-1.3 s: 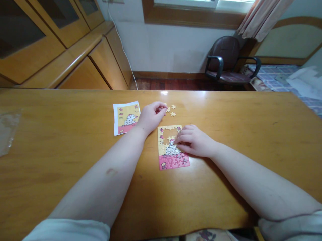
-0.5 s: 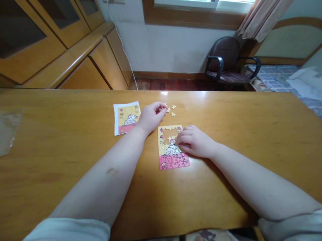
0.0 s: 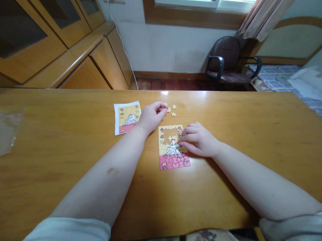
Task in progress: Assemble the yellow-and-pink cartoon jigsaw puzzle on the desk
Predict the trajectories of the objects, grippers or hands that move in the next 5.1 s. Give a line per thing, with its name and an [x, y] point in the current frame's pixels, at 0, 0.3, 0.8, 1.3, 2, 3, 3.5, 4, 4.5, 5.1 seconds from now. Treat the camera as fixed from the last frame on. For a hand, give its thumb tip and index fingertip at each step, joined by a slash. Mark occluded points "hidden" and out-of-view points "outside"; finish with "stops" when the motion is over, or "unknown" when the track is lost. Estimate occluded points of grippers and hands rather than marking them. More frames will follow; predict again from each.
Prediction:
yellow-and-white jigsaw piece: [178, 145] [176, 144] [170, 143] [167, 143] [166, 143] [167, 143] [167, 143] [167, 143] [167, 143] hidden
yellow jigsaw piece: [169, 110] [169, 110] [169, 110] [169, 110] [169, 110] [169, 110] [169, 110] [171, 118] stops
left hand: [165, 111]/[167, 110] [165, 111]/[167, 110] [166, 111]/[167, 110] [165, 111]/[167, 110] [165, 111]/[167, 110] [158, 110]/[161, 103] [167, 117]/[169, 104] [167, 119]/[173, 112] [170, 120]/[172, 116] [170, 120]/[171, 118]
right hand: [181, 144]/[179, 144] [178, 148]/[177, 147] [177, 152]/[172, 146] [176, 156]/[170, 146] [174, 163]/[166, 145] [175, 159]/[167, 140] [173, 152]/[168, 137] [179, 134]/[175, 128] [181, 127]/[178, 119] [184, 108]/[184, 110]

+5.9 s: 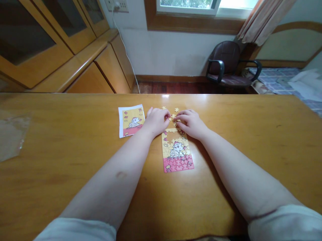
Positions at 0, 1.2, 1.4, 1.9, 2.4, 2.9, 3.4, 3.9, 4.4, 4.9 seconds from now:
yellow jigsaw piece: [178, 121] [180, 121] [181, 120] [170, 133] [170, 137] [169, 137] [169, 137] [172, 131] [174, 122] [175, 118]
right hand: [177, 122]/[174, 121] [179, 121]/[181, 120] [178, 122]/[181, 119] [172, 136]/[169, 133] [171, 141]/[169, 138] [173, 139]/[168, 137] [172, 140]/[168, 139] [176, 132]/[172, 132] [175, 124]/[173, 122] [174, 121]/[176, 119]

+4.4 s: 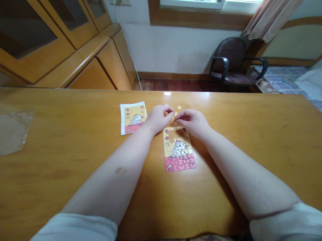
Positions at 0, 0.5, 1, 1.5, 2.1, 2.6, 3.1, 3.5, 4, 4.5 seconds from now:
yellow jigsaw piece: [176, 120] [177, 116] [177, 114] [176, 118] [171, 136] stops
left hand: [172, 113]/[173, 116] [175, 115]/[174, 118] [174, 114]/[173, 118] [174, 115]/[172, 119] [167, 106]/[170, 112] [167, 105]/[169, 111] [167, 105]/[169, 111] [167, 105]/[169, 111] [160, 105]/[162, 105] [161, 106]/[163, 105]
right hand: [177, 122]/[175, 120] [176, 119]/[178, 117] [178, 116]/[179, 114] [179, 119]/[176, 119] [173, 137]/[171, 140] [173, 137]/[172, 141] [173, 138]/[172, 141] [175, 135]/[173, 139] [183, 116]/[180, 116] [194, 110]/[190, 110]

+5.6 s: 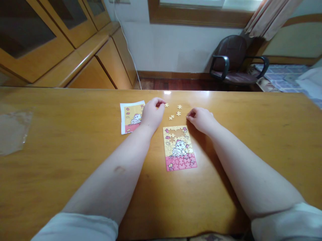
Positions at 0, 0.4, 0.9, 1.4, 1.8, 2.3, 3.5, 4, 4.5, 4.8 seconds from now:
yellow jigsaw piece: [189, 116] [190, 115] [189, 120] [174, 132] [171, 133] [171, 136] [173, 141] stops
left hand: [162, 105]/[165, 105] [162, 105]/[165, 105] [162, 105]/[165, 105] [162, 105]/[165, 105] [162, 105]/[165, 105] [162, 105]/[165, 105] [162, 105]/[165, 105] [162, 105]/[165, 105] [171, 113]/[172, 113] [171, 116]/[173, 117]
right hand: [189, 117]/[188, 117] [189, 118]/[187, 115] [187, 121]/[189, 119] [177, 133]/[175, 133] [173, 137]/[172, 136] [172, 139]/[172, 135] [178, 141]/[173, 143] [178, 140]/[173, 142] [178, 120]/[177, 113] [180, 119]/[177, 118]

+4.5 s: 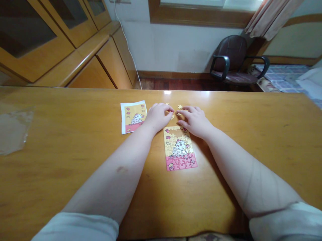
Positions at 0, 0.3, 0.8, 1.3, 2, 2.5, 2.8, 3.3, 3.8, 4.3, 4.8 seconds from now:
yellow jigsaw piece: [179, 114] [181, 117] [183, 117] [183, 120] [184, 119] [186, 120] [187, 122] [183, 119] [179, 117] [177, 117] [172, 131]
left hand: [171, 113]/[173, 113] [172, 116]/[173, 117] [168, 111]/[170, 113] [167, 111]/[170, 112] [168, 110]/[170, 112] [168, 110]/[170, 111] [168, 110]/[170, 111] [173, 112]/[175, 114] [177, 116]/[176, 119] [175, 114]/[173, 118] [167, 105]/[170, 106]
right hand: [179, 120]/[177, 112] [181, 118]/[178, 118] [185, 118]/[181, 118] [186, 121]/[183, 122] [188, 122]/[185, 122] [186, 123]/[184, 120] [187, 124]/[188, 123] [184, 120]/[183, 120] [176, 118]/[183, 117] [179, 119]/[176, 119] [176, 132]/[174, 135]

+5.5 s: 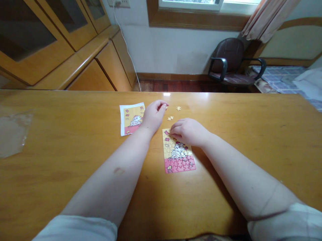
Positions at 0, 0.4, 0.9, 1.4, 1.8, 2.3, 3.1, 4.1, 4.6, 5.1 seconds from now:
yellow jigsaw piece: [165, 106] [165, 106] [165, 106] [165, 106] [165, 106] [165, 106] hidden [165, 112] stops
left hand: [165, 105]/[168, 107] [165, 106]/[168, 107] [165, 106]/[167, 107] [165, 106]/[168, 107] [166, 108]/[169, 109] [166, 114]/[167, 113] [172, 119]/[176, 112] [161, 114]/[165, 111] stops
right hand: [173, 135]/[172, 138] [172, 135]/[171, 138] [175, 134]/[171, 136] [175, 135]/[171, 137] [173, 133]/[170, 135] [180, 116]/[179, 115] [177, 119]/[177, 110] [172, 133]/[171, 124] [178, 129]/[173, 128] [178, 119]/[176, 120]

